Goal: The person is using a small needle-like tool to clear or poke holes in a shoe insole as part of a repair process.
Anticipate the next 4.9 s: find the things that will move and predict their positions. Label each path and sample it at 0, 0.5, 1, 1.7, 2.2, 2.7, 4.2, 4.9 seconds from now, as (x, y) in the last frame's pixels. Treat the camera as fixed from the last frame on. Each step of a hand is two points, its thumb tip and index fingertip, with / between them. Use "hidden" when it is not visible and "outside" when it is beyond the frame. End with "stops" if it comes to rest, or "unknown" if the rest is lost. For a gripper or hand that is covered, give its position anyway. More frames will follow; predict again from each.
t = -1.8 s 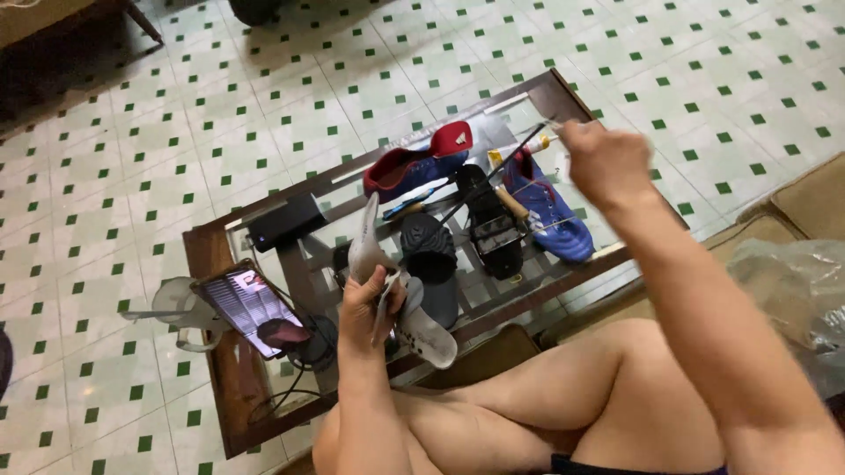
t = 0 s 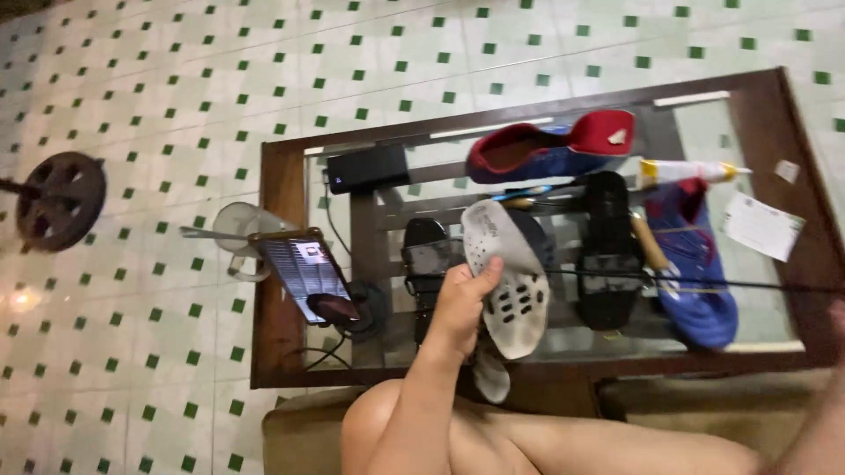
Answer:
gray perforated insole bundled with dark shoe: (506, 277) (529, 276) (520, 281) (551, 307) (553, 306) stops
metal tweezers: hidden hidden hidden (645, 281) (645, 284) (644, 286) (609, 322) (604, 318)
black shoelace: (687, 280) (700, 277) (726, 271) (597, 308) hidden hidden hidden hidden
left hand: (494, 261)/(509, 268) (542, 292)/(541, 283) (526, 316)/(531, 292) (560, 336)/(556, 303) (562, 336)/(560, 302) (571, 341)/(565, 310) (574, 332)/(569, 296) (567, 326)/(562, 284)

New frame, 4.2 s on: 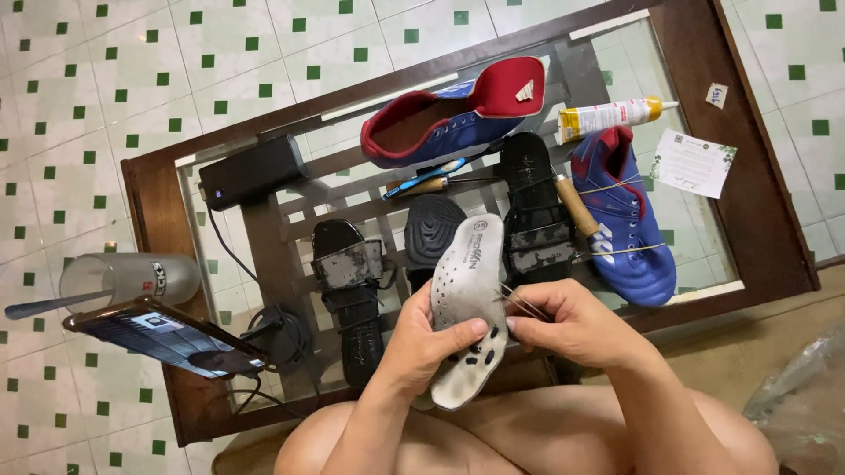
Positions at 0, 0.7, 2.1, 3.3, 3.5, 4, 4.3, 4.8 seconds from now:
gray perforated insole bundled with dark shoe: (469, 306) (469, 299) (443, 287) (442, 284) (443, 292) (439, 288) stops
metal tweezers: (526, 305) (520, 302) (513, 302) (486, 302) stops
left hand: (481, 331)/(477, 286) (477, 322)/(471, 272) (458, 306)/(446, 276) (453, 309)/(442, 274) stops
right hand: (515, 330)/(509, 334) (508, 324)/(509, 329) (535, 337)/(523, 300) (505, 322)/(494, 304) (503, 323)/(494, 309) (498, 326)/(490, 315) (502, 320)/(494, 313) (501, 323)/(495, 322)

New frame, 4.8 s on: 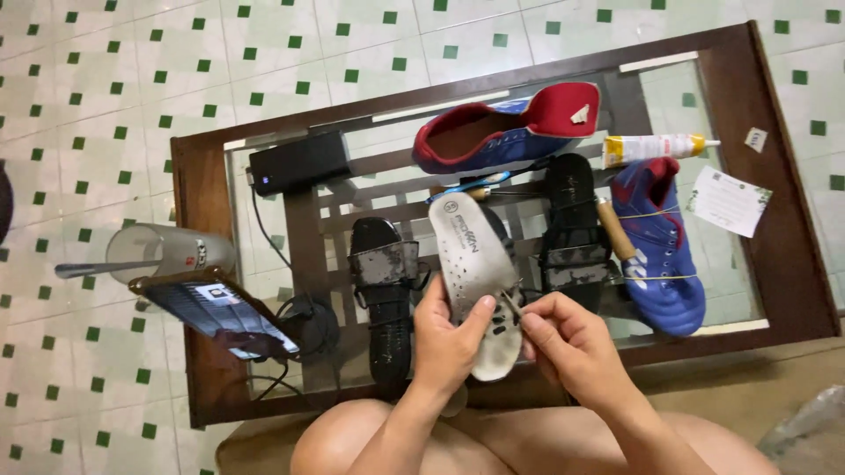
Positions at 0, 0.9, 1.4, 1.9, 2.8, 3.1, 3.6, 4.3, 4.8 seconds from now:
right hand: (530, 325)/(524, 324) (528, 322)/(523, 304) (528, 326)/(521, 311) (529, 323)/(524, 309) (528, 324)/(518, 322) (535, 318)/(528, 303) (532, 320)/(522, 323) (532, 318)/(532, 306) (537, 313)/(540, 302)

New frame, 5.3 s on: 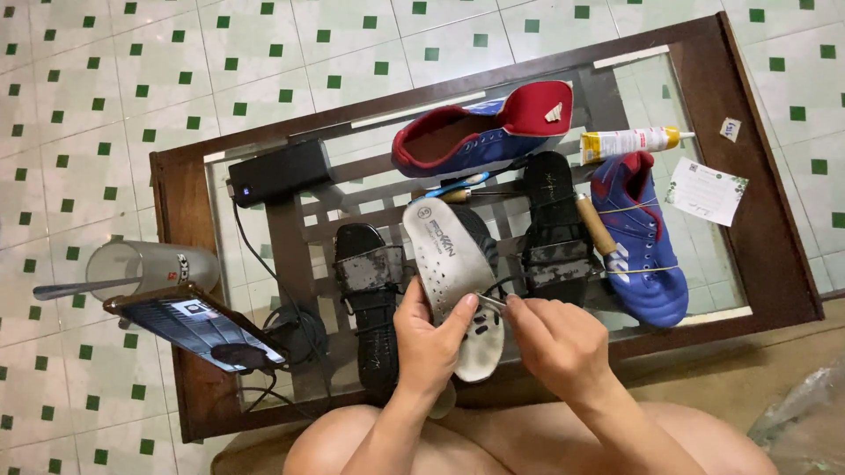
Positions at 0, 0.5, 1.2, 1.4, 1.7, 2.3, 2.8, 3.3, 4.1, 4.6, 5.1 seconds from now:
right hand: (514, 309)/(512, 298) (511, 303)/(509, 292) (511, 321)/(505, 333) (510, 317)/(511, 308) (520, 302)/(515, 298) (515, 316)/(507, 305) (515, 315)/(507, 301) (512, 318)/(502, 313) (517, 304)/(513, 296) stops

